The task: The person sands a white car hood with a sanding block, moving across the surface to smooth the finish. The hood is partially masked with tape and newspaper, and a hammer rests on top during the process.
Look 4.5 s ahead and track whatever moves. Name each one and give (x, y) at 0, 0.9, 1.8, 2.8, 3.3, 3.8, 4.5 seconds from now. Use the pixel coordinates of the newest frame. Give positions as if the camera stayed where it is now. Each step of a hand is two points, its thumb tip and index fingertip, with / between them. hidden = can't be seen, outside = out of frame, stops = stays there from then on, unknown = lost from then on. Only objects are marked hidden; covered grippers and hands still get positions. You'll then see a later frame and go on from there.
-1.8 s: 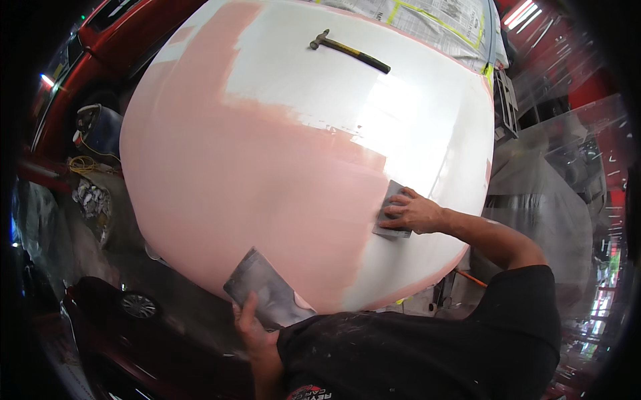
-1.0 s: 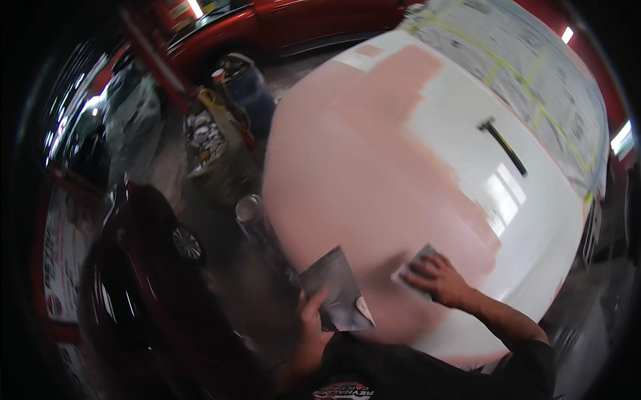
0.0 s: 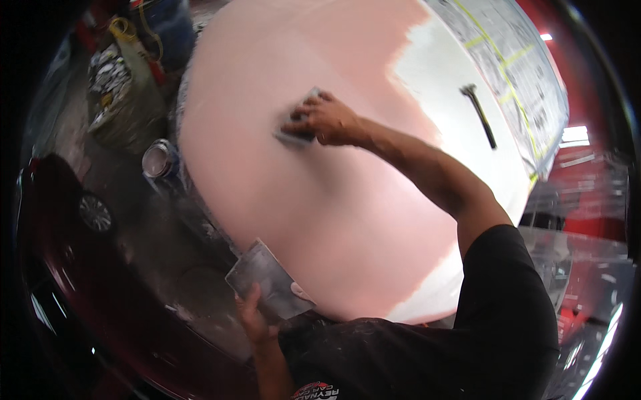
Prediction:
gray metal putty spreader: (301, 120) (432, 276) (289, 147) (366, 241) (404, 290) (405, 344) (410, 341)
gray metal putty spreader with pink filler: (268, 282) (329, 310) (239, 308) (269, 319) (311, 342) (334, 310) (374, 347)
left hand: (256, 288)/(249, 267) (320, 314)/(313, 285) (228, 309)/(222, 288) (252, 321)/(247, 297) (300, 347)/(293, 320) (332, 309)/(336, 293) (377, 340)/(380, 331)
right hand: (318, 131)/(287, 130) (435, 290)/(416, 282) (303, 158)/(274, 147) (379, 259)/(350, 248) (406, 303)/(389, 294) (394, 354)/(405, 346) (420, 343)/(418, 315)

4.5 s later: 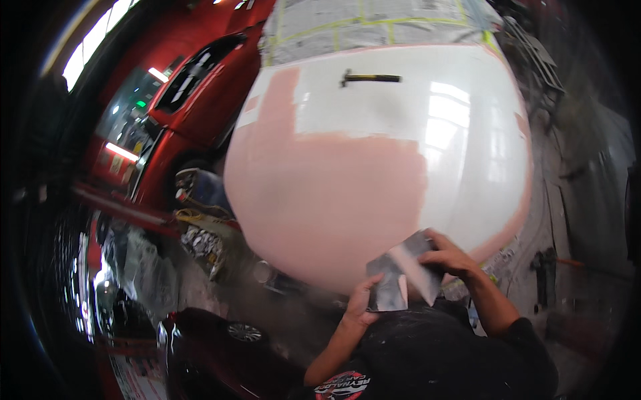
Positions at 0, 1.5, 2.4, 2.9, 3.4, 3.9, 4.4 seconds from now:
gray metal putty spreader: (419, 264) (385, 300) (501, 304) (542, 260) (513, 283) (553, 276) (529, 141)
gray metal putty spreader with pink filler: (387, 284) (370, 262) (470, 292) (482, 258) (500, 254) (516, 207) (521, 203)
left hand: (376, 275)/(386, 269) (365, 257)/(373, 247) (467, 277)/(472, 271) (475, 248)/(477, 238) (503, 252)/(501, 245) (513, 204)/(506, 197) (517, 202)/(509, 202)
right hand: (420, 259)/(414, 239) (373, 316)/(366, 297) (506, 286)/(503, 281) (538, 277)/(543, 252) (511, 300)/(511, 269) (556, 275)/(554, 268) (536, 153)/(524, 147)

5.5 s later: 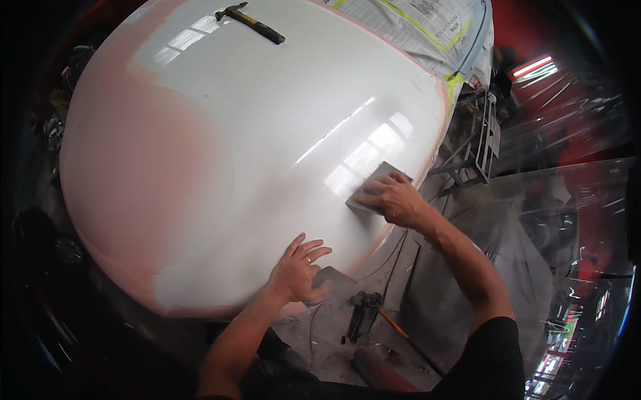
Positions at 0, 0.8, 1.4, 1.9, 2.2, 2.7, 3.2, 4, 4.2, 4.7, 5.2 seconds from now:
gray metal putty spreader: (379, 189) (380, 189) (383, 183) (397, 214) (390, 178) (393, 207) (378, 180) (402, 203) (381, 184) (401, 208) (377, 184)
right hand: (387, 209)/(362, 198) (388, 212)/(361, 197) (394, 204)/(365, 190) (402, 232)/(378, 221) (398, 197)/(375, 183) (402, 224)/(382, 204) (389, 202)/(359, 187) (408, 219)/(387, 206) (388, 199)/(366, 185) (416, 227)/(388, 207) (381, 204)/(354, 193)

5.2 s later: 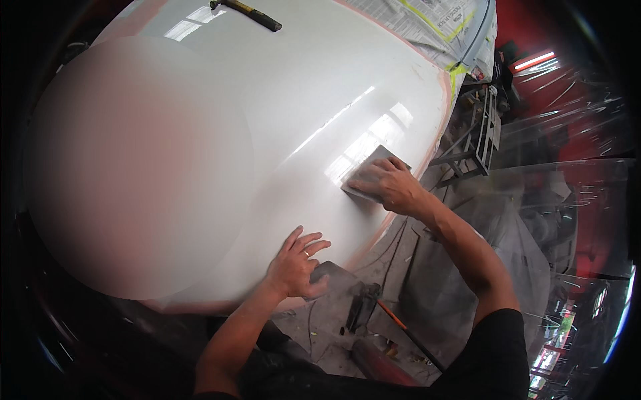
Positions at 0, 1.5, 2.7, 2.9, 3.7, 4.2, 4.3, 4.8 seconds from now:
gray metal putty spreader: (376, 175) (407, 204) (405, 229) (403, 272) (269, 390) (290, 381) (272, 387) (294, 392)
gray metal putty spreader with pink filler: (334, 282) (328, 283) (325, 284) (320, 279) (258, 319) (220, 360) (224, 362) (243, 379)
left hand: (324, 278)/(314, 270) (322, 279)/(310, 271) (320, 277)/(311, 269) (318, 271)/(314, 261) (254, 325)/(265, 307) (223, 357)/(237, 346) (226, 355)/(237, 347) (244, 381)/(258, 352)
right hand: (380, 195)/(353, 184) (414, 222)/(394, 200) (414, 243)/(391, 231) (407, 289)/(400, 264) outside (291, 389)/(310, 366) (285, 388)/(299, 361) (284, 396)/(297, 395)

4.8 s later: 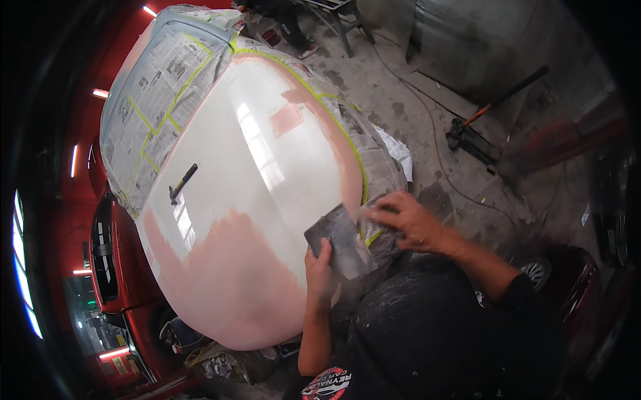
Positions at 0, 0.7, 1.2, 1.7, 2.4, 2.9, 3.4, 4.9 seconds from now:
gray metal putty spreader: (376, 215) (397, 206) (353, 164) (383, 184) (363, 191) (376, 210) (380, 170) (370, 225)
gray metal putty spreader with pink filler: (340, 244) (313, 261) (357, 272) (358, 272) (355, 268) (350, 277) (365, 267) (337, 300)
left hand: (327, 239)/(325, 221) (307, 263)/(301, 258) (351, 274)/(350, 271) (352, 274)/(350, 271) (351, 270)/(352, 268) (346, 277)/(347, 276) (361, 268)/(360, 267) (332, 301)/(334, 300)
right hand: (390, 229)/(368, 211) (404, 212)/(391, 193) (366, 174)/(348, 158) (391, 196)/(374, 173) (365, 205)/(351, 182) (385, 224)/(366, 201) (384, 180)/(368, 167) (372, 240)/(356, 219)

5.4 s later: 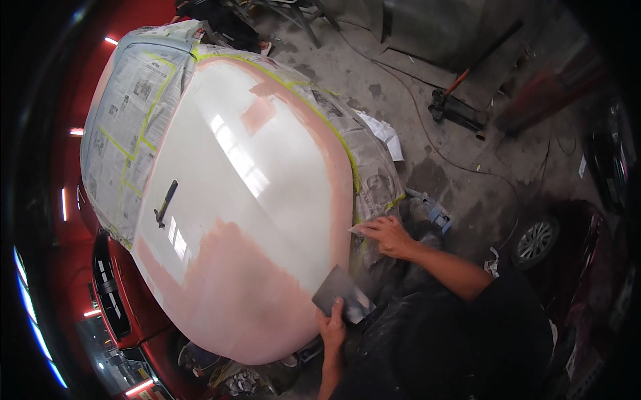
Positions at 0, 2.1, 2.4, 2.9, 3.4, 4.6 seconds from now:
gray metal putty spreader: (364, 229) (365, 272) (372, 172) (335, 133) (334, 122) (336, 131)
gray metal putty spreader with pink filler: (343, 295) (322, 286) (305, 276) (352, 254) (353, 244) (360, 247)
left hand: (337, 298)/(334, 290) (315, 291)/(306, 279) (297, 281)/(284, 275) (345, 257)/(340, 253) (345, 248)/(340, 244) (356, 250)/(355, 249)
right hand: (380, 240)/(360, 220) (391, 286)/(353, 289) (386, 185)/(363, 173) (346, 139)/(330, 124) (351, 127)/(326, 115) (349, 143)/(331, 128)

